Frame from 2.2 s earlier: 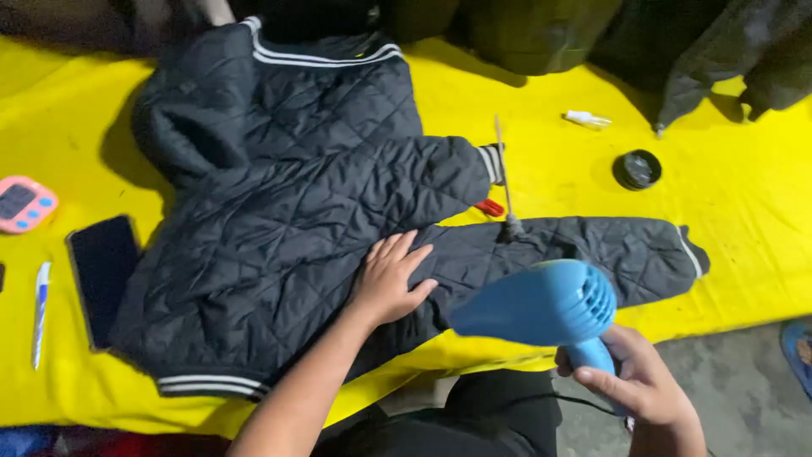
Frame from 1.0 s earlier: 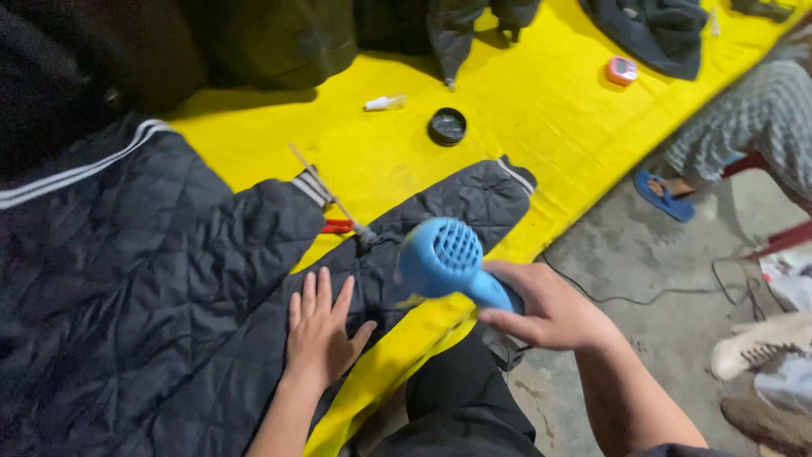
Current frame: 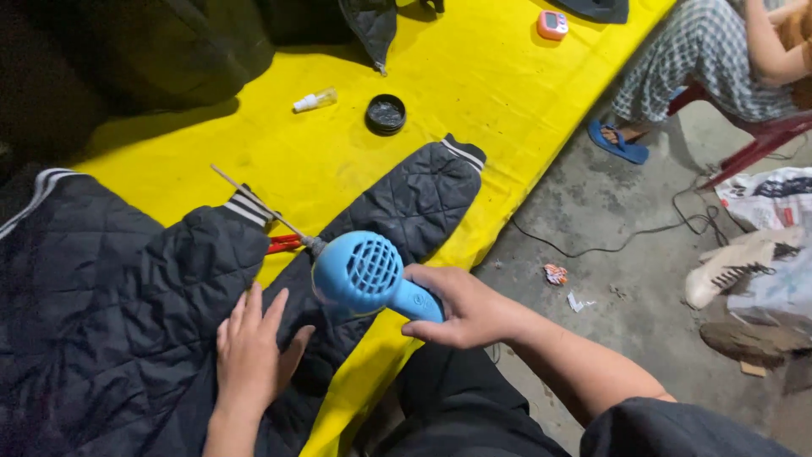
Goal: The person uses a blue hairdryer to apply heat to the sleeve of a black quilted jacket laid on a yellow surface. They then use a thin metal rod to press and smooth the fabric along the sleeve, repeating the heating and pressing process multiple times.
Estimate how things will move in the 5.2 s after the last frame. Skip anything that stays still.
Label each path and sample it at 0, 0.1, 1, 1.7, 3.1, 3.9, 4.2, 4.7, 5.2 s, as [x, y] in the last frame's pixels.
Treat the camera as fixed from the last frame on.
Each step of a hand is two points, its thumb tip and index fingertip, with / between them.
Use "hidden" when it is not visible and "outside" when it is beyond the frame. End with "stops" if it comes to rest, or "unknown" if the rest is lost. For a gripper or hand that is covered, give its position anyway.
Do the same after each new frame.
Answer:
blue hairdryer: [363, 277] [354, 298] [451, 95] [439, 101] stops
thin metal rod with a grey wrapped tip: [266, 209] [266, 209] [266, 209] [266, 209] [346, 236] [326, 261] [404, 175] [414, 216] [425, 220]
left hand: [309, 327]/[284, 290] [305, 340]/[283, 302] [303, 339]/[280, 304] [302, 340]/[281, 306] [302, 339]/[282, 308] [300, 339]/[280, 310] [296, 342]/[276, 312] [345, 336]/[316, 301] [349, 338]/[318, 304]
right hand: [402, 333]/[389, 296] [399, 352]/[383, 313] [445, 138]/[464, 115] [359, 188]/[360, 161] [306, 262]/[323, 252] [292, 307]/[301, 294] [370, 209]/[380, 202] [377, 241]/[386, 230] [388, 244]/[399, 235]

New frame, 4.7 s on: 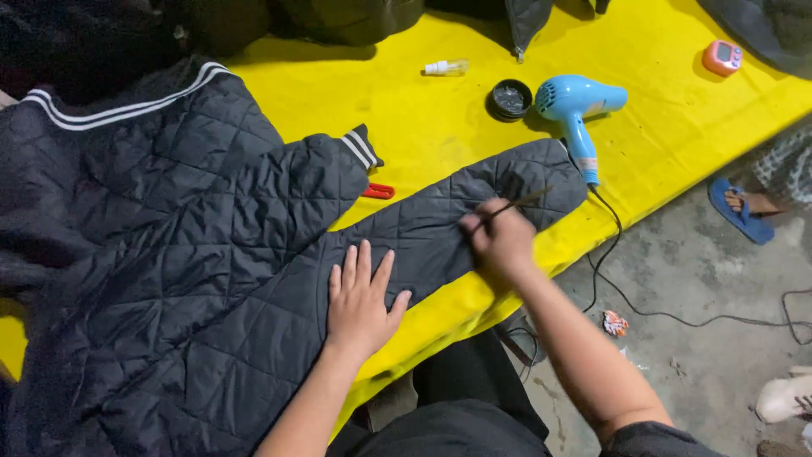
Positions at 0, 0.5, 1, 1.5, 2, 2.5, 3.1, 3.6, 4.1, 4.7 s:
thin metal rod with a grey wrapped tip: [507, 207] [517, 215] [506, 233] [573, 190] [573, 189] [552, 211] [581, 199] [479, 215] [461, 199] [490, 197]
right hand: [465, 218]/[476, 211] [473, 225]/[486, 220] [464, 239]/[471, 236] [522, 194]/[521, 189] [538, 191]/[539, 184] [519, 210]/[523, 208] [533, 209]/[539, 208] [453, 228]/[449, 219] [441, 206]/[441, 200] [457, 203]/[460, 200]

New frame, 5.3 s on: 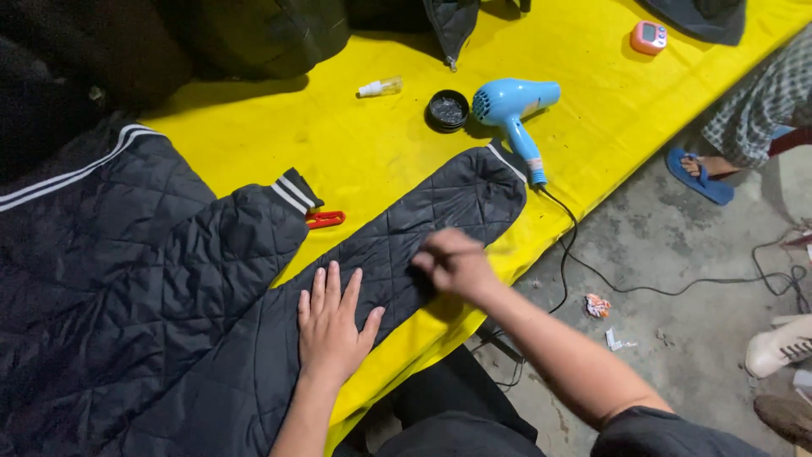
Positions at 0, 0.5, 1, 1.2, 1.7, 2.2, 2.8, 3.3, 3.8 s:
thin metal rod with a grey wrapped tip: [464, 253] [499, 217] [484, 187] [441, 212] [406, 214] [452, 165] [455, 224] [469, 223] [489, 199]
right hand: [418, 257]/[424, 252] [457, 221]/[462, 215] [449, 194]/[449, 191] [410, 228]/[414, 218] [389, 226]/[393, 215] [426, 169]/[435, 169] [419, 230]/[424, 218] [433, 224]/[439, 215] [459, 201]/[463, 197]

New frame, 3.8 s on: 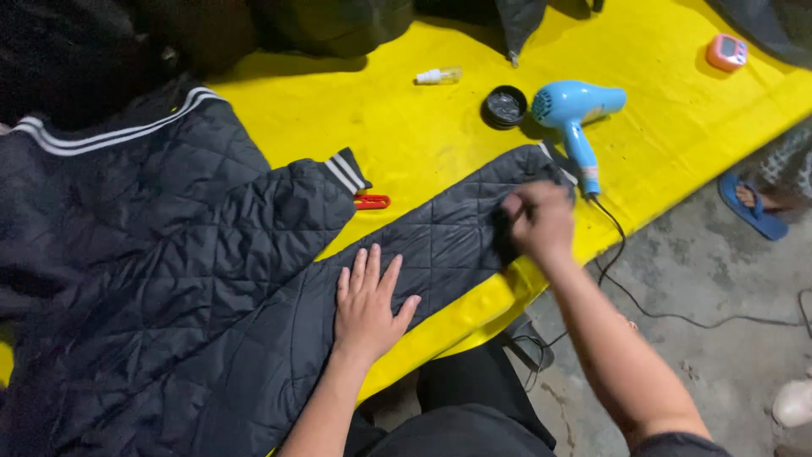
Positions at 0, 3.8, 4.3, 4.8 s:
blue hairdryer: [570, 107] hidden hidden [552, 203]
thin metal rod with a grey wrapped tip: [546, 201] [401, 159] stops
left hand: [419, 299]/[399, 257] [433, 275]/[411, 234] stops

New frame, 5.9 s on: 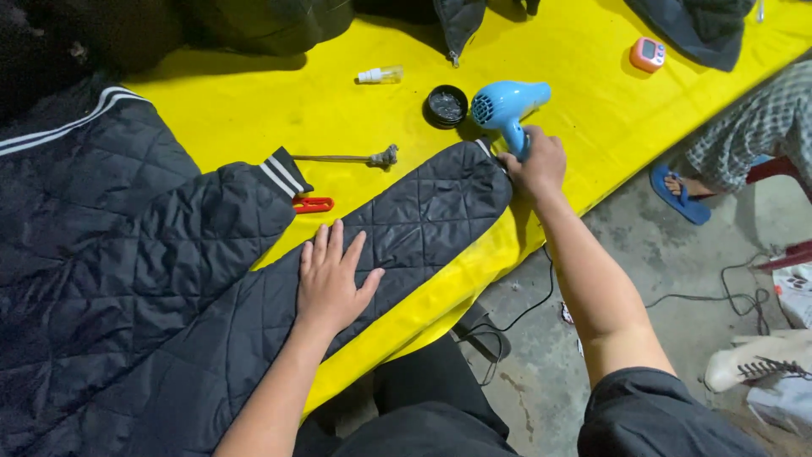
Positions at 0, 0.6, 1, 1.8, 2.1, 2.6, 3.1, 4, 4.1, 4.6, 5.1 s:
left hand: [382, 271]/[362, 234] [402, 258]/[378, 214] [398, 261]/[375, 217] [356, 291]/[325, 244] [322, 307]/[305, 262] [322, 315]/[304, 269] [324, 310]/[306, 267] stops
right hand: [500, 158]/[524, 133] [397, 210]/[411, 163] [393, 205]/[410, 153] [359, 257]/[360, 202] [333, 291]/[329, 230] [313, 280]/[319, 211] [344, 256]/[350, 199] [422, 179]/[444, 139] [418, 190]/[437, 150] [394, 209]/[415, 164] [336, 268]/[351, 208]

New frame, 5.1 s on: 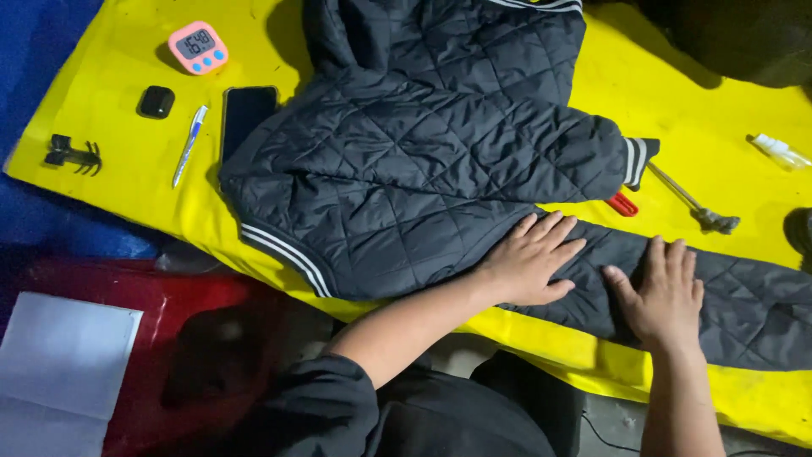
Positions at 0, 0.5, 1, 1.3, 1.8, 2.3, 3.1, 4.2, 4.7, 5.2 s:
thin metal rod with a grey wrapped tip: [686, 198] [686, 198] [686, 198] [686, 198] [686, 198] [686, 198] [747, 281] outside outside outside
left hand: [570, 284]/[582, 238] [550, 292]/[565, 242] [556, 288]/[570, 238] [586, 301]/[604, 250] [588, 301]/[596, 251] [564, 254]/[549, 197] [571, 251]/[560, 202] [568, 254]/[563, 205] [559, 256]/[558, 206] [555, 257]/[557, 206]
right hand: [611, 264]/[664, 233] [566, 264]/[618, 224] [569, 268]/[616, 231] [604, 269]/[648, 239] [658, 261]/[692, 246] [622, 205]/[645, 188] [728, 267]/[732, 267] [697, 290]/[701, 294] [748, 301]/[747, 304] [740, 287]/[744, 287]

